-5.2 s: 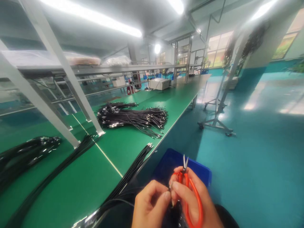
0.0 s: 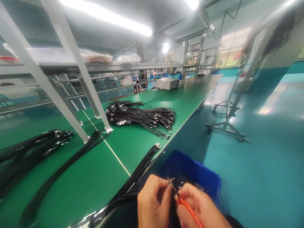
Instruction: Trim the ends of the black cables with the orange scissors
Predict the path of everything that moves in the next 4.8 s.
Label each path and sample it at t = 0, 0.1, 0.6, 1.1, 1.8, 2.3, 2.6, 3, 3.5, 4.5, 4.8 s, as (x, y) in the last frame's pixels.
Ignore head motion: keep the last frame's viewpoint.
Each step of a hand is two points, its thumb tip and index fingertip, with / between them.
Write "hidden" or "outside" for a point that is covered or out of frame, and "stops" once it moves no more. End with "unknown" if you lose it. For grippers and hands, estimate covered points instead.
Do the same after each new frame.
orange-handled scissors: (183, 203) (183, 202) (195, 188) (188, 189) (190, 187) (186, 195) (191, 199) (186, 207) (185, 204) (193, 197) (188, 190)
black cable: (168, 183) (168, 183) (175, 186) (172, 191) (173, 190) (175, 189) (168, 184) (167, 186) (168, 188) (169, 188) (173, 191)
left hand: (166, 183)/(170, 191) (167, 184)/(171, 192) (172, 189)/(177, 193) (173, 194)/(172, 205) (174, 194)/(173, 202) (173, 192)/(177, 203) (168, 189)/(172, 194) (167, 191)/(170, 197) (167, 193)/(170, 201) (171, 194)/(167, 199) (176, 195)/(169, 203)
right hand: (168, 206)/(176, 203) (170, 206)/(176, 201) (180, 188)/(189, 176) (181, 190)/(181, 179) (176, 184)/(182, 176) (176, 185)/(181, 180) (176, 204)/(180, 189) (183, 224)/(175, 211) (183, 218)/(174, 206) (181, 204)/(182, 192) (170, 184)/(179, 177)

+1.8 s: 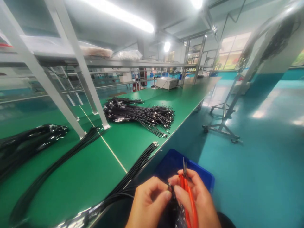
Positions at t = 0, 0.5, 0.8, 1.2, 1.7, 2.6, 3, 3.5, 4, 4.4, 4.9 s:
orange-handled scissors: (186, 185) (181, 192) (186, 196) (181, 204) (180, 201) (189, 194) (184, 188) (187, 207) (180, 202) (185, 192) (202, 182)
black cable: (169, 187) (171, 187) (164, 182) (164, 183) (164, 185) (165, 185) (169, 189) (164, 183) (164, 184) (165, 186) (172, 186)
left hand: (170, 191)/(168, 199) (168, 189)/(172, 200) (164, 186)/(167, 191) (164, 188)/(166, 194) (164, 190)/(166, 198) (168, 191)/(163, 197) (172, 192)/(165, 200) (164, 187)/(163, 194) (164, 188)/(163, 198) (166, 191)/(164, 196) (169, 186)/(172, 192)
right hand: (172, 182)/(178, 174) (172, 183)/(177, 178) (171, 201)/(176, 187) (178, 220)/(170, 208) (178, 215)/(170, 203) (177, 201)/(178, 189) (166, 181)/(175, 175) (190, 219)/(173, 208) (173, 212)/(169, 203) (170, 196)/(173, 187) (191, 182)/(193, 169)

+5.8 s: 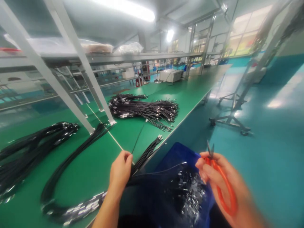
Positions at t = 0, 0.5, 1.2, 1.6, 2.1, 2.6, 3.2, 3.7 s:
orange-handled scissors: (214, 168) (199, 173) (200, 177) (191, 177) (191, 176) (188, 172) (189, 167) (192, 174)
black cable: (133, 150) (180, 168) (181, 180) (175, 177) (175, 180) (174, 170) (173, 177) (171, 177)
left hand: (133, 155)/(135, 157) (178, 169)/(183, 171) (183, 184)/(178, 189) (182, 181)/(177, 176) (174, 172)/(175, 179) (162, 170)/(168, 167) (175, 184)/(171, 187) (170, 184)/(168, 186)
right hand: (200, 162)/(202, 155) (185, 170)/(190, 162) (186, 172)/(190, 166) (179, 174)/(182, 168) (181, 175)/(181, 168) (180, 170)/(181, 164) (180, 165)/(180, 157) (174, 170)/(182, 163)

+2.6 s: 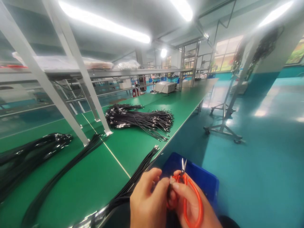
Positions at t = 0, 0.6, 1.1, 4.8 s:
black cable: (171, 182) (169, 189) (167, 189) (163, 185)
left hand: (159, 182)/(164, 179) (171, 196)/(167, 201) (166, 196)/(164, 200) (161, 187)/(164, 190)
right hand: (176, 181)/(177, 175) (175, 176)/(176, 168) (170, 182)/(178, 174) unknown

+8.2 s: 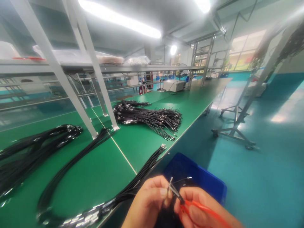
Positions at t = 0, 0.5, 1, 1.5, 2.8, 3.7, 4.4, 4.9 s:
orange-handled scissors: (188, 205) (207, 207) (221, 186) (228, 181) (194, 175) hidden (184, 171) (182, 167)
black cable: (169, 186) (175, 184) (151, 167) hidden hidden hidden hidden hidden
black cable: hidden hidden hidden (149, 184) (177, 181) (173, 173) (169, 173) (167, 177)
left hand: (169, 192)/(169, 196) (176, 187)/(168, 191) (151, 177)/(154, 179) (141, 175)/(147, 177) (177, 183)/(177, 191) (174, 170)/(172, 175) (159, 173)/(166, 170) (168, 180)/(167, 185)
right hand: (191, 207)/(176, 207) (209, 218)/(191, 204) (213, 177)/(206, 173) (218, 171)/(210, 168) (180, 169)/(186, 165) unknown

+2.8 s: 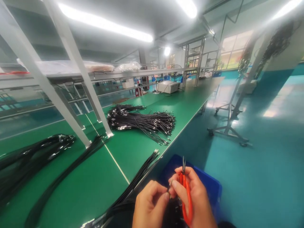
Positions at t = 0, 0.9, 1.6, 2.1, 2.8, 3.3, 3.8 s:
orange-handled scissors: (184, 182) hidden (174, 179) (172, 175) (166, 189) (165, 197) (163, 206)
black cable: (168, 189) (164, 181) (160, 182) (158, 186) (156, 184) (152, 182) (156, 185)
left hand: (168, 191)/(170, 199) (164, 178)/(163, 184) (151, 182)/(158, 178) (159, 189)/(159, 194) (158, 188)/(158, 191) (153, 184)/(154, 186) (155, 189)/(155, 190)

